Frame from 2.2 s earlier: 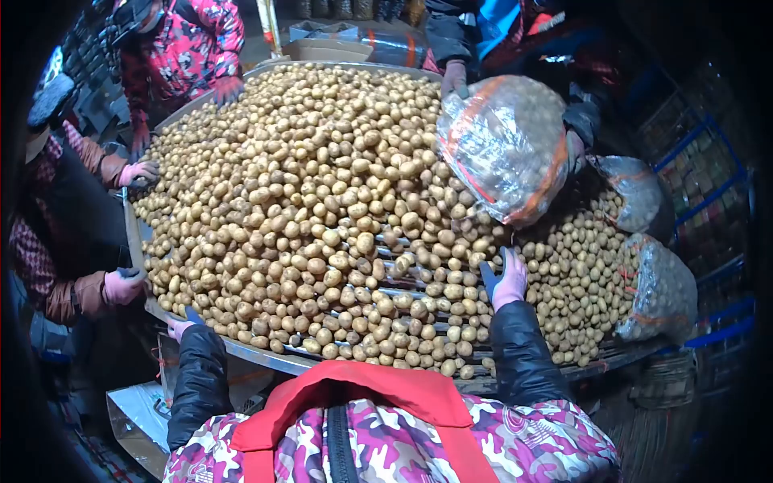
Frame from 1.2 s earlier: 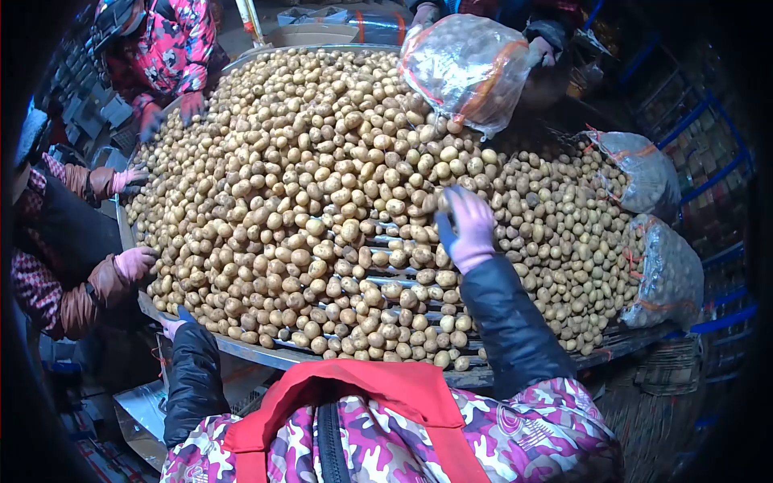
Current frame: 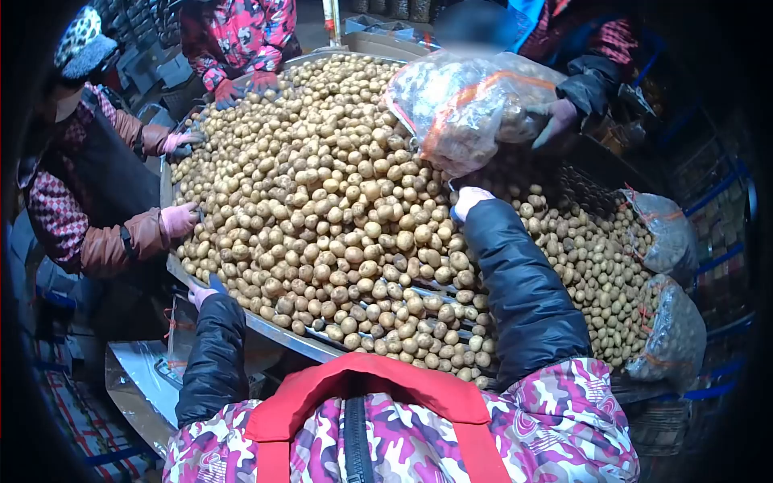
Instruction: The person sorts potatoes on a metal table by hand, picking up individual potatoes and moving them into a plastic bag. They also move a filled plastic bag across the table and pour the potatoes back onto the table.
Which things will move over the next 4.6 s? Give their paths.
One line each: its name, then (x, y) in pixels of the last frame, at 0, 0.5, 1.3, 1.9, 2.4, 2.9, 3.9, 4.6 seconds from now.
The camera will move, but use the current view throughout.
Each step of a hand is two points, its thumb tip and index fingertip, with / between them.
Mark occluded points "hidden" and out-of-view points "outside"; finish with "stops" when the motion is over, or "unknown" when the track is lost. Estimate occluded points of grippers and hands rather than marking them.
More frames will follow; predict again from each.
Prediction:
small yellow potato: hidden (419, 261) hidden hidden hidden (383, 307) (365, 315) (333, 294)
left hand: (212, 274)/(187, 277) (363, 287)/(362, 264) (386, 288)/(401, 324) (347, 264)/(332, 244) (379, 273)/(381, 260) (379, 282)/(397, 291) (362, 290)/(380, 295) (310, 278)/(338, 268)
right hand: (457, 211)/(465, 200) (425, 261)/(418, 242) (380, 314)/(392, 305) (507, 214)/(523, 201) (485, 228)/(490, 218) (512, 201)/(523, 191) (428, 258)/(437, 229) (436, 285)/(446, 258)

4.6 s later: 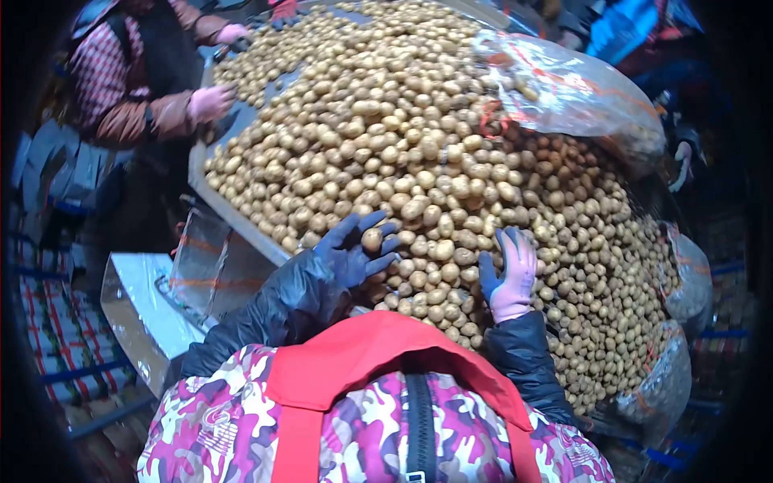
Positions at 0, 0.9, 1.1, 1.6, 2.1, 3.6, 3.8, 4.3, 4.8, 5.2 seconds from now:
left hand: (351, 216)/(384, 213) (182, 268)/(203, 263) (269, 243)/(265, 223) (378, 273)/(386, 235) (377, 268)/(384, 232) (382, 268)/(379, 233) (384, 269)/(381, 232) (383, 270)/(381, 234) (378, 265)/(381, 231) (380, 272)/(382, 235)
right hand: (482, 258)/(500, 232) (438, 272)/(447, 243) (482, 298)/(502, 270) (472, 289)/(516, 256) (419, 252)/(443, 216) (521, 275)/(560, 258) (524, 279)/(559, 262) (523, 282)/(549, 271) (525, 280)/(551, 270) (565, 257)/(596, 242)

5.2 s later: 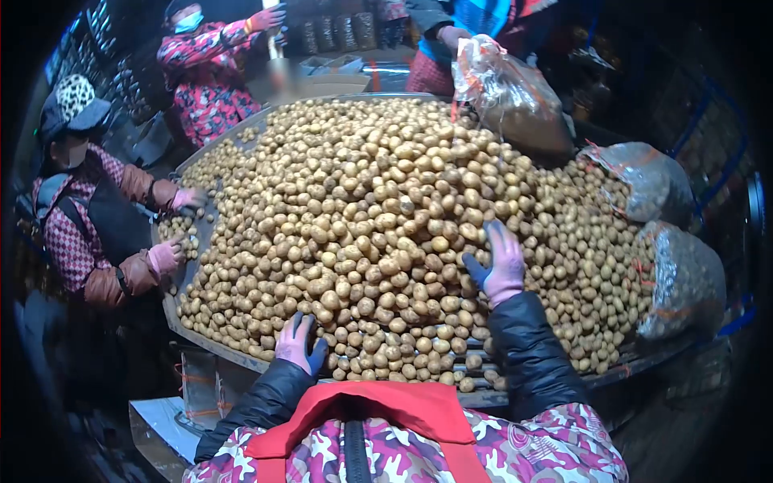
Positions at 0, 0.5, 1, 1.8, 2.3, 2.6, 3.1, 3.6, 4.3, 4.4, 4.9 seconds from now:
clear plastic sack with orange stripes: (513, 99) (513, 99) (513, 99) (513, 99) (513, 99) (513, 99) (513, 99) (374, 146) (452, 77) (464, 106) (458, 131)
left hand: (322, 345)/(309, 316) (335, 346)/(321, 317) (333, 338)/(328, 318) (341, 348)/(326, 319) (336, 345)/(324, 316) (338, 345)/(326, 316) (338, 346)/(326, 315) (334, 342)/(323, 314) (290, 202)/(308, 206) (298, 203)/(312, 205) (294, 209)/(304, 214)
right hand: (465, 256)/(488, 225) (397, 177)/(424, 137) (293, 165)/(315, 135) (245, 252)/(248, 224) (552, 160)/(547, 155) (514, 147)/(504, 151) (461, 160)/(469, 159) (404, 182)/(432, 159) (390, 202)/(428, 178) (401, 192)/(435, 180) (420, 166)/(417, 171)

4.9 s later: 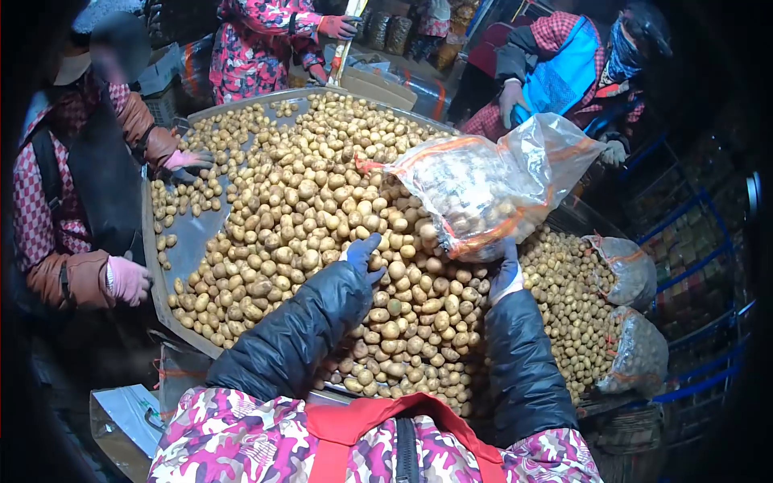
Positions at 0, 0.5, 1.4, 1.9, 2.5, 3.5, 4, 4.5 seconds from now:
clear plastic sack with orange stripes: (489, 187) (493, 186) (477, 135) (459, 140) (514, 121) (576, 158) (662, 316) (662, 316)
left hand: (376, 234)/(372, 238) (351, 209)/(343, 208) (373, 130)/(385, 140) (367, 110)/(379, 118) (351, 116)/(348, 111) (368, 266)/(374, 228) (354, 335)/(367, 307) (363, 306)/(373, 275)
right hand: (509, 236)/(492, 233) (523, 225)/(497, 220) (481, 170)/(478, 174) (457, 148)/(454, 156) (479, 159)/(480, 169) (600, 199)/(598, 202) (452, 333)/(481, 317) (424, 361)/(451, 341)

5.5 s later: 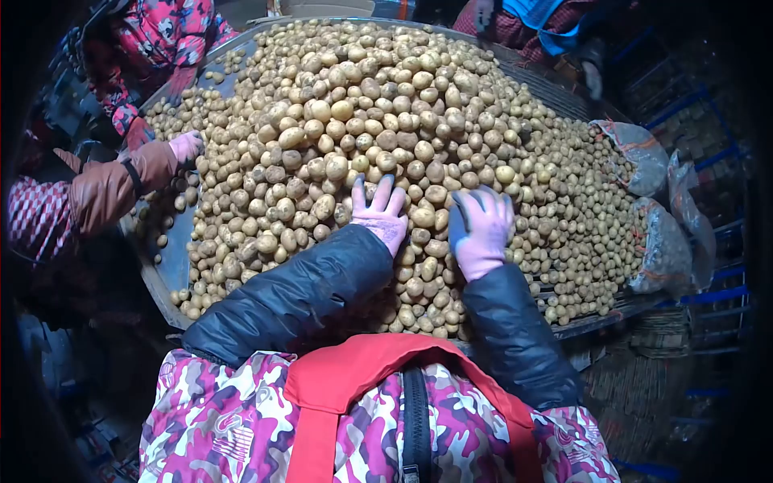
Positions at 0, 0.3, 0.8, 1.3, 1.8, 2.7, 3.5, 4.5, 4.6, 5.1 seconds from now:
oblong yellow potato: hidden hidden (445, 176) (388, 246) (321, 325) (205, 372) hidden hidden hidden hidden
left hand: (399, 229)/(402, 216) (403, 226)/(400, 217) (394, 241)/(396, 217) (399, 238)/(393, 224) (304, 310)/(325, 297) (219, 378)/(206, 358) (293, 241)/(280, 204) (261, 184)/(243, 145) (258, 186)/(242, 149) (207, 170)/(204, 160)
right hand: (453, 212)/(456, 196) (425, 186)/(430, 179) (436, 201)/(444, 196) (384, 166)/(385, 154) (348, 169)/(354, 159) (359, 251)/(348, 221) (315, 210)/(319, 156) (252, 89)/(261, 51) (249, 91)/(258, 55) (239, 126)/(244, 109)

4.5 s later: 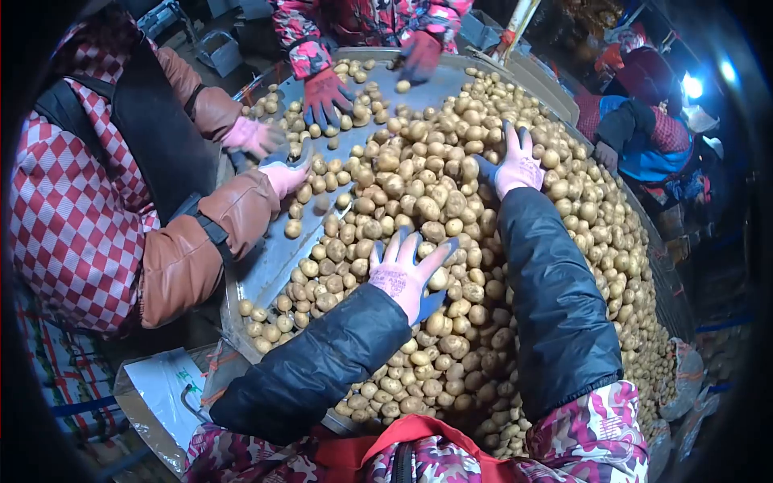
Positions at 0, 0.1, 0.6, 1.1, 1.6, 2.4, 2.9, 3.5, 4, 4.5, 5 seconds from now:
brownish potato: hidden hidden hidden hidden hidden hidden hidden (498, 352) (531, 350) (525, 355) (526, 343)
left hand: (440, 293)/(451, 242) (437, 294)/(446, 245) (392, 237)/(393, 219) (413, 210)/(410, 187) (371, 177)/(375, 162) (426, 182)/(417, 164) (432, 192)/(418, 176) (474, 306)/(467, 305) (480, 177)/(473, 161) (479, 180)/(476, 166) (535, 133)/(531, 127)
right hand: (478, 162)/(507, 124) (471, 159)/(499, 123) (448, 202)/(459, 180) (419, 297)/(432, 267) (418, 352)/(429, 320) (423, 343)/(436, 308) (419, 350)/(440, 310) (482, 359)/(505, 328) (518, 347)/(537, 329) (510, 346)/(521, 342) (513, 334)/(527, 323)

